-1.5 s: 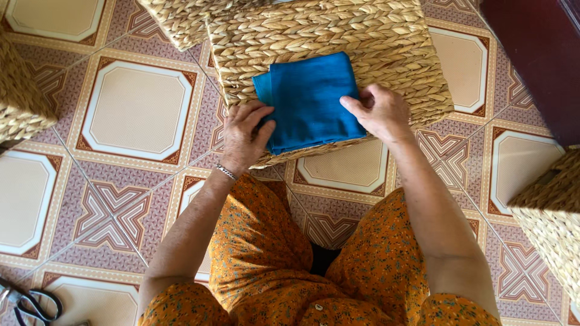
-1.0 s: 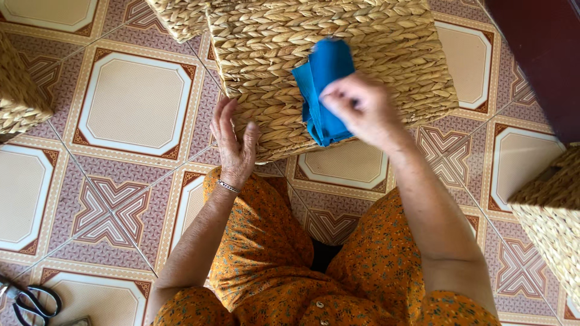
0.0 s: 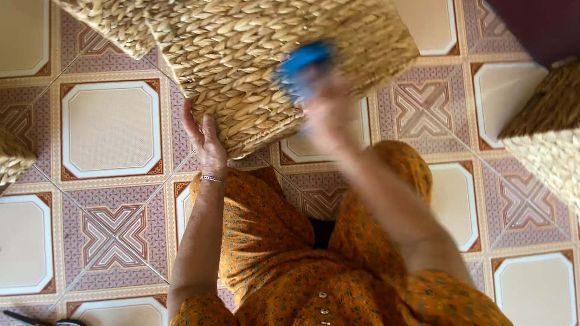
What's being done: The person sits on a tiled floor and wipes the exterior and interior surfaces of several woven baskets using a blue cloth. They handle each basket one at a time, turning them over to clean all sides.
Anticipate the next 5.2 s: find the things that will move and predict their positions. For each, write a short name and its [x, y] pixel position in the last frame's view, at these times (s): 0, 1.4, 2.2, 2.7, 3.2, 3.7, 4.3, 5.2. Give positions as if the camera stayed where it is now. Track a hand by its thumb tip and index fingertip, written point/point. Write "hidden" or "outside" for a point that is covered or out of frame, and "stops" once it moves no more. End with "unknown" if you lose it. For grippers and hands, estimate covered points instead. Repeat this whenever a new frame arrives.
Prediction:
blue cloth: [304, 69] [390, 102] outside outside outside outside outside [550, 139]
large woven lidded basket: [281, 59] [276, 63] outside outside outside outside outside hidden
left hand: [207, 120]/[187, 104] [220, 142]/[200, 121] [459, 87]/[454, 32] outside outside outside outside [171, 43]/[131, 21]
right hand: [311, 83]/[316, 82] [388, 96]/[397, 69] outside outside unknown

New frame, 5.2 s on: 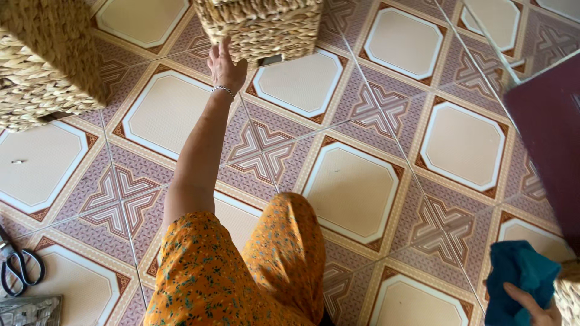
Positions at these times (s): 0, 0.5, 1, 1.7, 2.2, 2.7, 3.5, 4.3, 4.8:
blue cloth: [518, 279] [454, 260] [419, 205] [370, 97] [358, 107] [489, 193] outside outside outside
small open woven basket: hidden hidden hidden outside outside [472, 58] [522, 69] outside [536, 294]
medium woven basket with handle slots: hidden outside [272, 16] [261, 40] [264, 54] [408, 128] outside stops
wide woven basket with handle slots: [263, 27] [268, 40] [261, 59] [250, 81] [253, 97] [372, 158] [565, 211] stops
left hand: [247, 62]/[230, 37] [245, 56]/[226, 20] [282, 98]/[286, 80] [200, 51]/[172, 40] [193, 77]/[168, 64] [299, 152]/[282, 118] outside [477, 200]/[478, 129] [451, 264]/[462, 239]
right hand: [510, 298]/[507, 283] [447, 279]/[448, 260] [413, 212]/[418, 195] [366, 104]/[370, 89] [360, 108]/[358, 100] [493, 190]/[491, 173] outside outside outside

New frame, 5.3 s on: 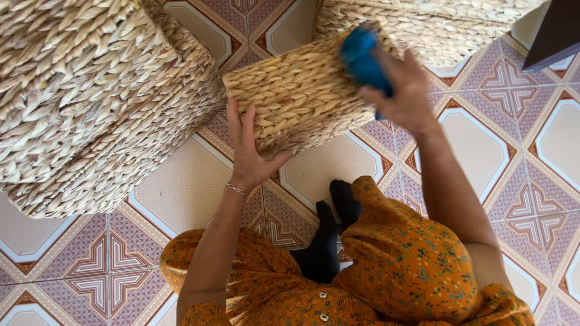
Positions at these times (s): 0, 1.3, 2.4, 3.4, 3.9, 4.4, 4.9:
blue cloth: [364, 62] [283, 81] [382, 15] [391, 49] [208, 84] [142, 173] [121, 191]
small open woven basket: [306, 95] [356, 63] [323, 68] [308, 86] [181, 158] [195, 140] [199, 133]
left hand: [292, 153]/[252, 106] [316, 124]/[279, 84] [303, 113]/[272, 74] [277, 143]/[230, 110] [139, 223]/[102, 224] [138, 221]/[109, 212] [137, 220]/[114, 212]
right hand: [374, 85]/[386, 54] [284, 112]/[278, 78] [378, 39]/[386, 14] [390, 50]/[397, 29] [225, 102]/[213, 80] [176, 168]/[151, 172] [155, 193]/[129, 189]

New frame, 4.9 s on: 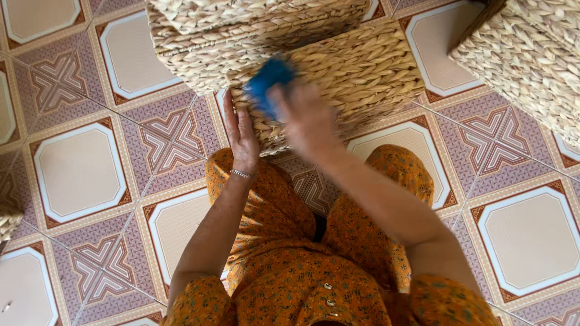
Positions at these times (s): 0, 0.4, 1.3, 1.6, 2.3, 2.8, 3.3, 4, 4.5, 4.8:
blue cloth: [270, 85] [349, 65] [368, 50] [234, 109] [332, 42] [250, 85] [374, 23] [334, 44] [286, 101] [442, 77]
small open woven basket: [326, 83] [322, 93] [289, 95] [300, 88] [285, 81] [290, 76] [300, 79] [313, 75] [355, 96] [345, 109]
left hand: [243, 118]/[229, 101] [250, 120]/[230, 100] [206, 129]/[214, 110] [217, 127]/[204, 109] [229, 86]/[206, 75] [223, 83]/[206, 73] [221, 91]/[207, 78] [248, 95]/[225, 82] [293, 142]/[258, 116] [305, 150]/[270, 119]
right hand: [287, 104]/[280, 87] [361, 80]/[355, 67] [374, 73]/[369, 50] [242, 131]/[237, 106] [352, 61]/[333, 29] [283, 113]/[256, 87] [384, 55]/[373, 20] [348, 62]/[338, 44] [302, 127]/[297, 104] [440, 108]/[440, 78]

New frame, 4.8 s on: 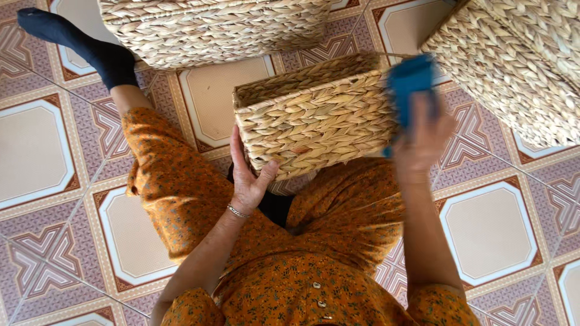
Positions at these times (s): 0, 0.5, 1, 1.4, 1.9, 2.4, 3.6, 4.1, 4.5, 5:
blue cloth: [412, 91] [408, 139] [323, 124] [221, 166] [236, 160] [342, 147] [380, 54] [182, 87] [332, 60] [232, 69]
small open woven basket: [315, 118] [296, 136] [253, 109] [258, 104] [261, 105] [265, 111] [290, 126] [282, 125] [280, 128] [277, 126]
left hand: [274, 162]/[235, 127] [208, 174]/[215, 147] [188, 152]/[194, 139] [193, 143]/[200, 133] [191, 149]/[202, 134] [223, 161]/[194, 127] [226, 166]/[209, 141] stops
right hand: [409, 120]/[411, 93] [405, 143]/[419, 120] [328, 152]/[320, 131] [249, 179]/[230, 170] [255, 185]/[241, 167] [345, 171]/[352, 144] [386, 86]/[389, 55] [212, 104]/[178, 93] [351, 76]/[330, 62] [268, 88]/[234, 77]

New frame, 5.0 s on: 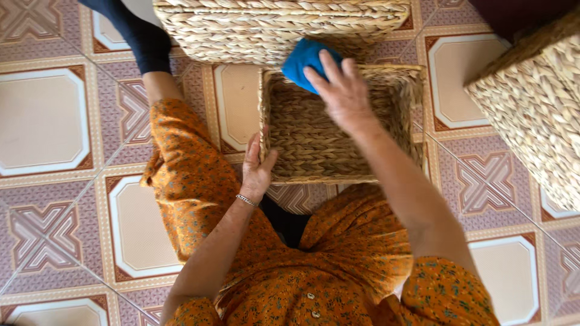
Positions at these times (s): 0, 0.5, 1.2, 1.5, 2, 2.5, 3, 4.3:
blue cloth: [308, 63] [425, 86] [432, 87] [429, 81] [422, 64] [267, 131] [258, 68] [308, 158]
small open woven basket: [340, 125] [341, 122] [339, 132] [337, 131] [346, 117] [347, 116] [345, 122] [347, 117]
left hand: [275, 151]/[268, 126] [279, 140]/[255, 117] [331, 79]/[331, 77] [322, 86]/[329, 74] [268, 127]/[252, 108] [302, 180]/[267, 134] [300, 182]/[265, 133] [288, 162]/[269, 134]
right hand: [333, 89]/[309, 72] [431, 93]/[433, 69] [426, 104]/[443, 79] [424, 101]/[439, 77] [412, 85]/[429, 63] [296, 145]/[267, 142] [287, 79]/[260, 70] [317, 158]/[296, 154]

